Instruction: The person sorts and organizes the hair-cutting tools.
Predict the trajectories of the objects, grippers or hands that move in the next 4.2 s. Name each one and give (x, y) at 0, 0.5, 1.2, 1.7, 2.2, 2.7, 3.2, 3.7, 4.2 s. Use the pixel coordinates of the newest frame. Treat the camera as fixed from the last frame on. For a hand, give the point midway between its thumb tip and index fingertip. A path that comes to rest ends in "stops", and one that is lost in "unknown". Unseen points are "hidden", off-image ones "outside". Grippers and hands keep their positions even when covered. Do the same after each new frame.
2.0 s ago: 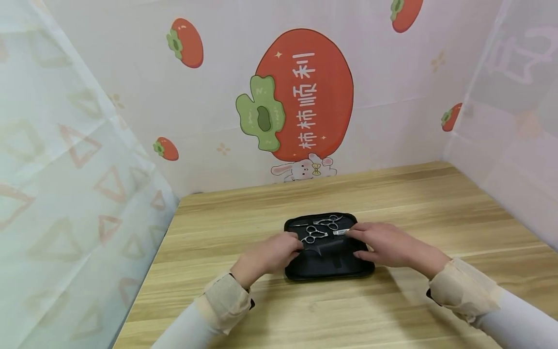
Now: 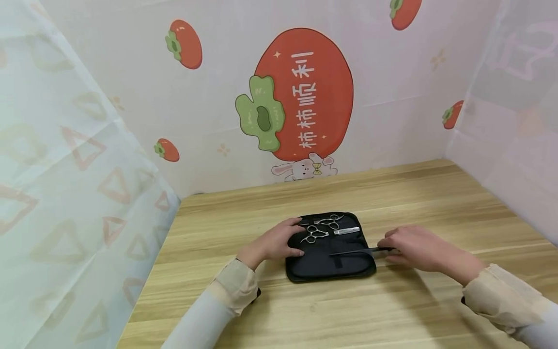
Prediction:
black tail comb: (370, 250) (382, 253) (378, 252) (376, 253) (376, 251) (374, 252) (369, 253) (365, 253) (360, 254)

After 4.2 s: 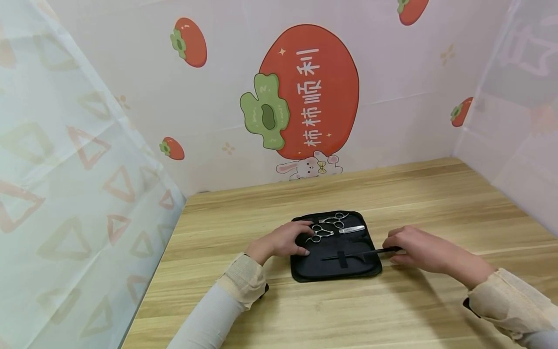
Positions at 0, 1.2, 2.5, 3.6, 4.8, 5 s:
black tail comb: (365, 254) (348, 254) (342, 255) (336, 256) stops
right hand: (385, 259) (369, 259) (371, 257) (360, 261) stops

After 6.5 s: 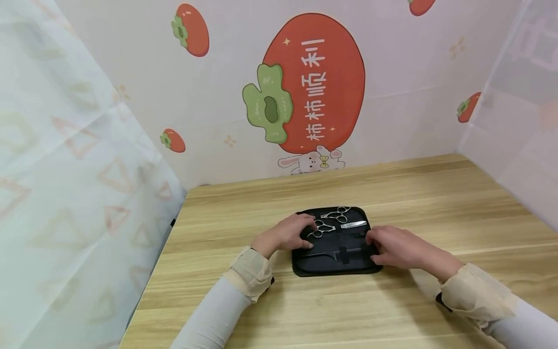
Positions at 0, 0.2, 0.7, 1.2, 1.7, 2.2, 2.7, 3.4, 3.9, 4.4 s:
black zippered tool case: (336, 242) (336, 243) (336, 243) (337, 243) (335, 242) (335, 239) (336, 242) (338, 250) stops
left hand: (311, 239) (311, 239) (309, 229) (309, 229) (297, 216) (294, 213) (294, 219) (299, 234) (300, 249) (302, 265)
right hand: (367, 253) (367, 247) (367, 219) (356, 212) (356, 208) (358, 202) (363, 212) (371, 230) (379, 250) (386, 271)

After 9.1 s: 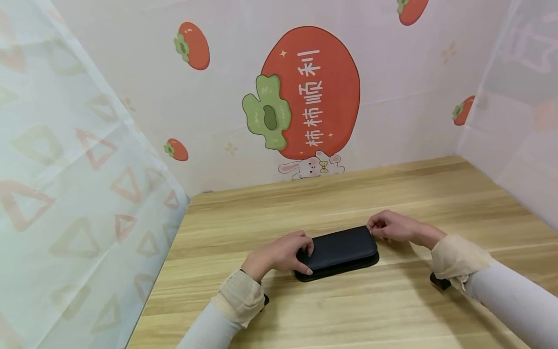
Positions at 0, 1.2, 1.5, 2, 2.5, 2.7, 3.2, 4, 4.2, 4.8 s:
left hand: (307, 266) (311, 261) (310, 257) stops
right hand: (367, 235) (367, 237) (371, 241) (369, 242) (369, 238) (366, 239) (364, 239) (367, 240) (368, 242) (372, 245)

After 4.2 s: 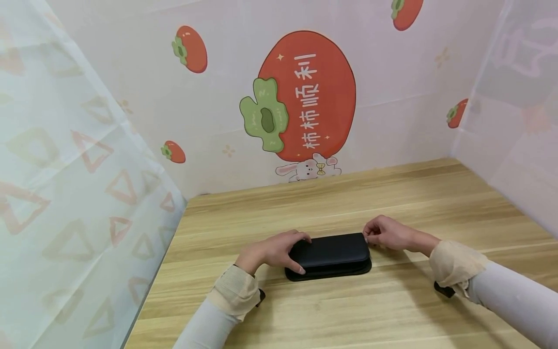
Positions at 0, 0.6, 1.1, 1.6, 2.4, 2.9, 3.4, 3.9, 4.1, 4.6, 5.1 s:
right hand: (364, 243) (368, 246) (365, 244) (366, 244) (367, 247) (369, 248) (373, 249) (377, 259) (377, 262) (373, 270) (362, 276)

